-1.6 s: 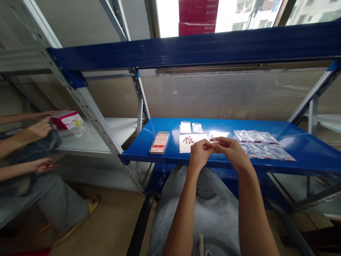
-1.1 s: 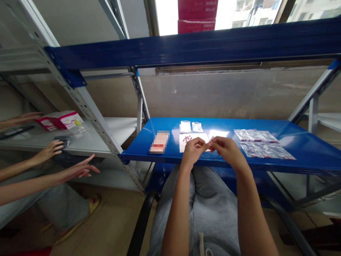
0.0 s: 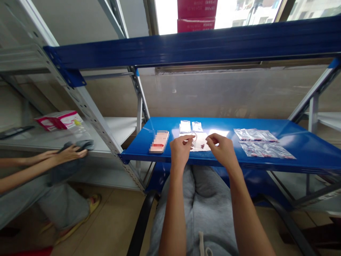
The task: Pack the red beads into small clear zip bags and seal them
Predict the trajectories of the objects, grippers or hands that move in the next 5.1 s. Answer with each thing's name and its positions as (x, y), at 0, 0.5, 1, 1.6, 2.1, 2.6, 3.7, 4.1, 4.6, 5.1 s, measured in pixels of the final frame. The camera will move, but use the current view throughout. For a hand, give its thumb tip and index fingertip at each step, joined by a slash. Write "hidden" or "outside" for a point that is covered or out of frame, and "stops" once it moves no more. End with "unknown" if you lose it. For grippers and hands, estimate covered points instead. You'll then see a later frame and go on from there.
small clear zip bag: (200, 142) (195, 144) (192, 145) (189, 139) (188, 137) (189, 137) (190, 140) (194, 142) (194, 141) (192, 138)
left hand: (193, 139)/(196, 136) (191, 143)/(190, 138) (189, 144)/(188, 139) (181, 142)/(181, 137) (185, 143)/(186, 141) (185, 142)/(186, 141) (186, 142)/(185, 138) (196, 148)/(194, 145) (191, 144)/(191, 142) (184, 138)/(189, 138)
right hand: (208, 140)/(206, 143) (201, 144)/(201, 145) (197, 149)/(198, 147) (198, 134)/(198, 134) (194, 133)/(191, 135) (194, 132)/(191, 129) (196, 140)/(194, 141) (198, 141)/(197, 141) stops

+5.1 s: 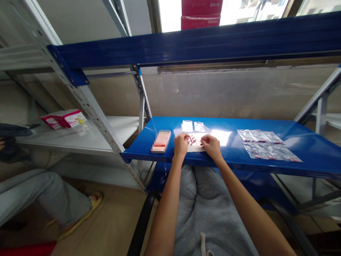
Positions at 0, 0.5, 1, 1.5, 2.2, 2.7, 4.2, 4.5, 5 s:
small clear zip bag: (194, 139) (195, 137) (201, 135) (203, 123) (199, 125) stops
small clear zip bag: (254, 150) (254, 150) (254, 150) (254, 150) (254, 150) (254, 148) (219, 139) (218, 141) (212, 142)
left hand: (186, 138)/(191, 138) (197, 138)/(194, 135) (195, 132)/(197, 128) (197, 126)/(197, 121) (201, 128)/(205, 127) (230, 142)/(234, 137) (222, 142)/(219, 143) (226, 149)/(216, 149) (211, 139)/(206, 144)
right hand: (201, 141)/(201, 141) (197, 139)/(200, 140) (207, 138)/(207, 134) (206, 126)/(205, 124) (204, 125)/(204, 125) (242, 144)/(243, 142) (216, 140)/(215, 143) (217, 144)/(216, 149) (213, 143)/(214, 148)

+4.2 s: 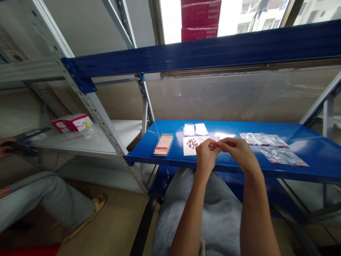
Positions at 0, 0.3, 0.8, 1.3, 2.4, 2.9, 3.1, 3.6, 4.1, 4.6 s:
small clear zip bag: (219, 142) (218, 145) (212, 146) (208, 145) (198, 146) (191, 142) (191, 142) stops
left hand: (223, 145)/(220, 147) (226, 152)/(217, 152) (212, 142)/(207, 147) (205, 148)/(212, 146) (189, 143)/(191, 140) (188, 149)/(187, 142) stops
right hand: (217, 143)/(217, 146) (218, 147)/(217, 152) (214, 146)/(215, 151) (209, 148)/(211, 155) (205, 144)/(207, 143) (196, 138)/(190, 139) (196, 138)/(190, 139) (195, 138)/(190, 136) (198, 145)/(196, 142) (197, 144)/(197, 145)

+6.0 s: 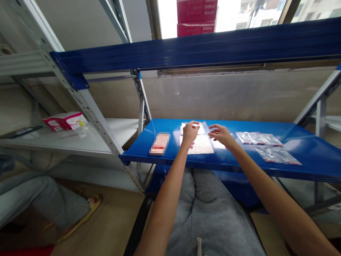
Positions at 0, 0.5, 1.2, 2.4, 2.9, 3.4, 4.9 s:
small clear zip bag: (244, 137) (244, 137) (242, 136) (222, 140) (221, 141) (213, 143) (208, 146)
left hand: (199, 126)/(200, 124) (195, 128)/(197, 124) (233, 140)/(235, 136) (218, 142)/(219, 142) (217, 141)/(218, 141) (213, 144)/(215, 145) (206, 144)/(208, 147)
right hand: (208, 134)/(208, 130) (202, 128)/(202, 126) (239, 140)/(239, 136) (254, 156)/(253, 154) (257, 148)/(258, 145) (209, 142)/(213, 145) (210, 145)/(209, 148)

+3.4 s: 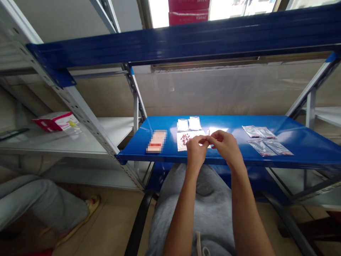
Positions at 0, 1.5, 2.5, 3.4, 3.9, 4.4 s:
small clear zip bag: (210, 138) (205, 141) (200, 143) (199, 141) (197, 127) (193, 128)
left hand: (209, 139)/(211, 140) (202, 139)/(204, 142) (199, 141)/(204, 140) (191, 138)/(196, 133) (186, 127)/(189, 124) (189, 130)/(192, 127)
right hand: (206, 137)/(210, 140) (206, 140)/(206, 143) (204, 141)/(205, 146) (207, 143)/(207, 142) (205, 125)/(206, 125) (199, 125)/(196, 125)

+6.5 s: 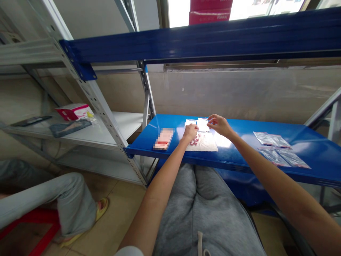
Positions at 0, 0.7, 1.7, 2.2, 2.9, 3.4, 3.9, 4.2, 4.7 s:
small clear zip bag: (203, 127) (203, 131) (202, 131) (204, 125) (193, 121) (191, 123) stops
small clear zip bag: (273, 157) (273, 157) (273, 157) (273, 157) (273, 157) (273, 157) (273, 157) (269, 152) (266, 154)
left hand: (196, 130)/(200, 130) (197, 130)/(200, 131) (197, 130)/(201, 130) (197, 128)/(199, 124) (190, 120)/(191, 118) (187, 124)/(188, 119) (189, 122)/(191, 119) (204, 127)/(209, 123) (218, 139)/(223, 136)
right hand: (207, 125)/(208, 122) (208, 131)/(207, 132) (207, 132)/(206, 134) (208, 129)/(207, 129) (200, 126)/(200, 122) (192, 125)/(193, 125) (220, 128)/(218, 128) (270, 154)/(272, 147) (270, 159)/(270, 155)

